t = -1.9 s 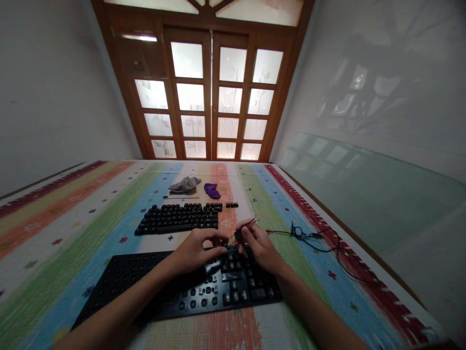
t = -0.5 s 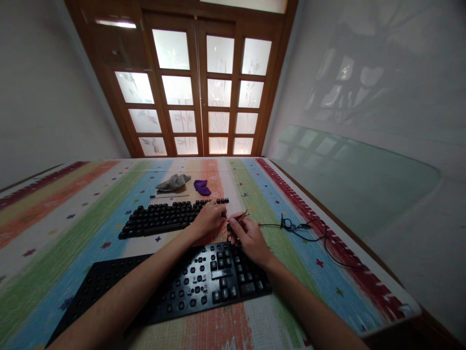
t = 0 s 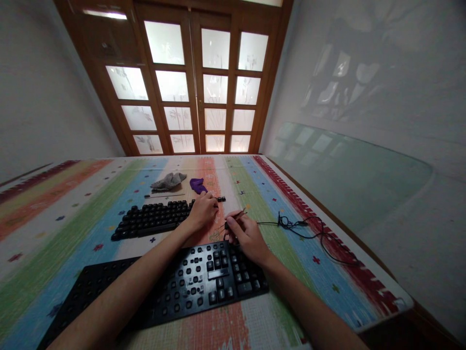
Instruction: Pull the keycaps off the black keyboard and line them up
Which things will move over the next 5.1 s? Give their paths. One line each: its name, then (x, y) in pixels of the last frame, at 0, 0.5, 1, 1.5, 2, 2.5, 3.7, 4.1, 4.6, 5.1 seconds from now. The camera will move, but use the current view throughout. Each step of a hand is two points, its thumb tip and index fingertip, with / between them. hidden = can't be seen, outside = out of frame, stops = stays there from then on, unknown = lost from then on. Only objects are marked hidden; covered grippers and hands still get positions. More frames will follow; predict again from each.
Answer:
wire keycap puller with black handle: (229, 225) (228, 225) (228, 230) (226, 234) (221, 246) (222, 235) (225, 229) (231, 225) stops
black keycap: hidden hidden hidden hidden hidden (212, 246) (209, 232) (219, 211) (221, 210) (221, 205)
left hand: (216, 207)/(217, 211) (216, 205)/(217, 207) (208, 212)/(211, 214) (208, 247)/(211, 250) (208, 247)/(212, 250) (208, 246)/(211, 250) (208, 236)/(210, 233) (218, 214)/(219, 215) (221, 210)/(218, 217) (221, 205)/(223, 207)
right hand: (227, 218)/(225, 223) (227, 219)/(225, 224) (223, 227)/(225, 236) (222, 234)/(225, 243) (212, 252)/(215, 254) (217, 232)/(218, 240) (224, 226)/(222, 232) (230, 219)/(228, 226) (229, 221)/(227, 230) (228, 221)/(225, 228)

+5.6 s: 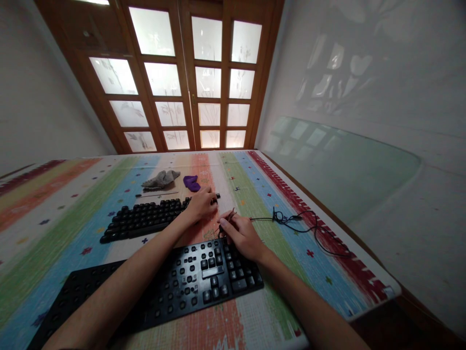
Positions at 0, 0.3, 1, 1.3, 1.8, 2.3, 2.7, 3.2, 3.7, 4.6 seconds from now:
wire keycap puller with black handle: (224, 224) (223, 224) (225, 223) (226, 227) (227, 231) (223, 239) (221, 231) (221, 228) (219, 231) (218, 232)
left hand: (214, 202)/(217, 202) (215, 203)/(219, 201) (215, 204)/(219, 196) (210, 211)/(214, 210) (206, 247)/(212, 249) (206, 250)/(214, 253) (207, 250)/(213, 253) (210, 249)/(214, 235) (209, 247)/(211, 236) (206, 245)/(209, 238)
right hand: (220, 219)/(218, 227) (220, 221)/(218, 228) (222, 218)/(221, 226) (220, 224)/(223, 234) (220, 233)/(225, 240) (213, 248)/(214, 250) (217, 228)/(219, 236) (222, 222)/(220, 226) (220, 230)/(216, 234) (219, 229)/(214, 231)

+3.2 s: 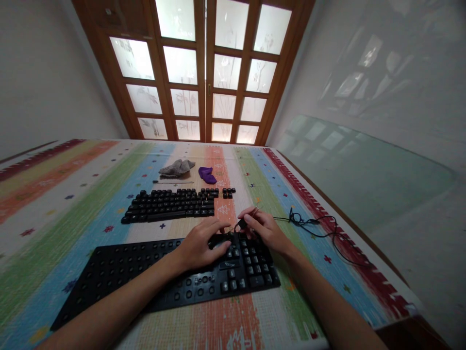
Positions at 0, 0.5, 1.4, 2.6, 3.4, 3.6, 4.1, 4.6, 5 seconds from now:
wire keycap puller with black handle: (242, 223) (240, 226) (239, 226) (242, 229) (248, 222) (252, 213) (258, 208) (253, 211) (251, 213)
black keycap: hidden (233, 237) (233, 237) (233, 237) (236, 236) (235, 232) (235, 202) (236, 197) (235, 195)
left hand: (228, 242)/(232, 229) (227, 240)/(229, 229) (225, 237)/(229, 232) (228, 246)/(238, 243) (229, 241)/(240, 240) (225, 234)/(240, 233) (238, 208)/(238, 203) (237, 201)/(235, 201) (236, 197)/(235, 197)
right hand: (245, 217)/(239, 221) (243, 225)/(236, 228) (242, 223)/(234, 225) (244, 223)/(237, 226) (253, 214)/(243, 219) (257, 205)/(247, 210) (262, 199)/(254, 204) (254, 203)/(249, 208) (252, 204)/(247, 211)

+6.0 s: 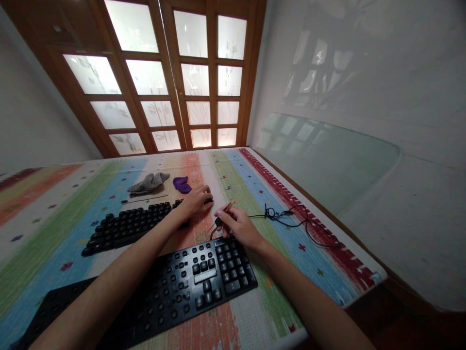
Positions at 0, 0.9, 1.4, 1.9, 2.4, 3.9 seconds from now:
wire keycap puller with black handle: (219, 221) (218, 223) (218, 223) (218, 223) (207, 244) (203, 261)
left hand: (212, 203)/(212, 202) (207, 204)/(208, 203) (207, 204)/(208, 203) (201, 206)/(204, 203) (192, 260)/(197, 259) (189, 260)/(197, 268)
right hand: (217, 211)/(218, 219) (216, 213)/(216, 220) (215, 214)/(216, 222) (215, 214)/(217, 221) (197, 250)/(200, 255) (192, 274)/(193, 272)

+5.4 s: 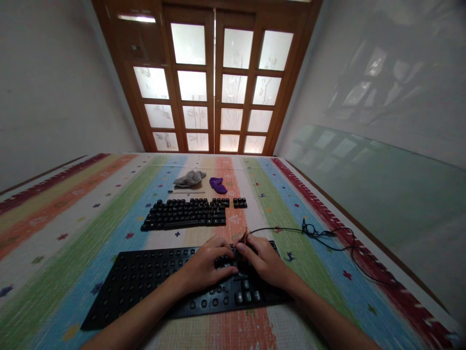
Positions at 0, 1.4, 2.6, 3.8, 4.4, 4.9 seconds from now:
wire keycap puller with black handle: (242, 243) (246, 240) (256, 233) (258, 233) (257, 233) (259, 237)
black keycap: (234, 252) (233, 257) (238, 216) (238, 210) stops
left hand: (237, 272)/(237, 262) (237, 268)/(237, 262) (237, 219)/(236, 219) (237, 211)/(235, 214) (236, 210)/(234, 214) (233, 226)/(231, 232)
right hand: (236, 245)/(233, 254) (243, 239)/(242, 250) (255, 228)/(251, 236) (256, 229)/(251, 236) (255, 230)/(250, 237) (251, 242)/(252, 248)

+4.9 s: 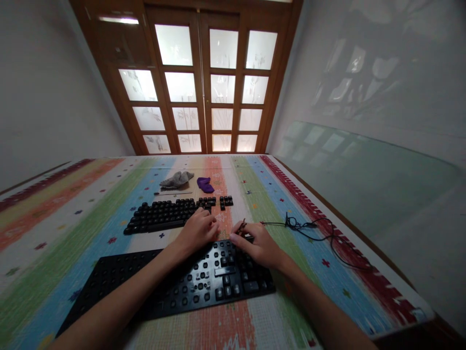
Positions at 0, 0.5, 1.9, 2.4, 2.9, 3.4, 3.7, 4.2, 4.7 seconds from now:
wire keycap puller with black handle: (238, 232) (235, 243) (227, 237) (226, 236) (226, 235) (225, 236) (232, 232) (238, 224) (240, 221)
black keycap: hidden (223, 248) hidden hidden hidden hidden (221, 249) (224, 244) (225, 230)
left hand: (217, 224)/(215, 230) (218, 249)/(222, 249) (217, 250)/(222, 248) (217, 250)/(222, 247) (217, 250)/(223, 246) (217, 250)/(222, 248) (217, 249)/(221, 250) (227, 250)/(229, 245) (227, 231)/(226, 233)
right hand: (229, 237)/(231, 244) (226, 248)/(228, 254) (220, 242)/(226, 251) (219, 238)/(224, 249) (219, 238)/(223, 248) (219, 236)/(224, 246) (227, 229)/(231, 242) (234, 223)/(235, 234) (234, 220)/(237, 232)

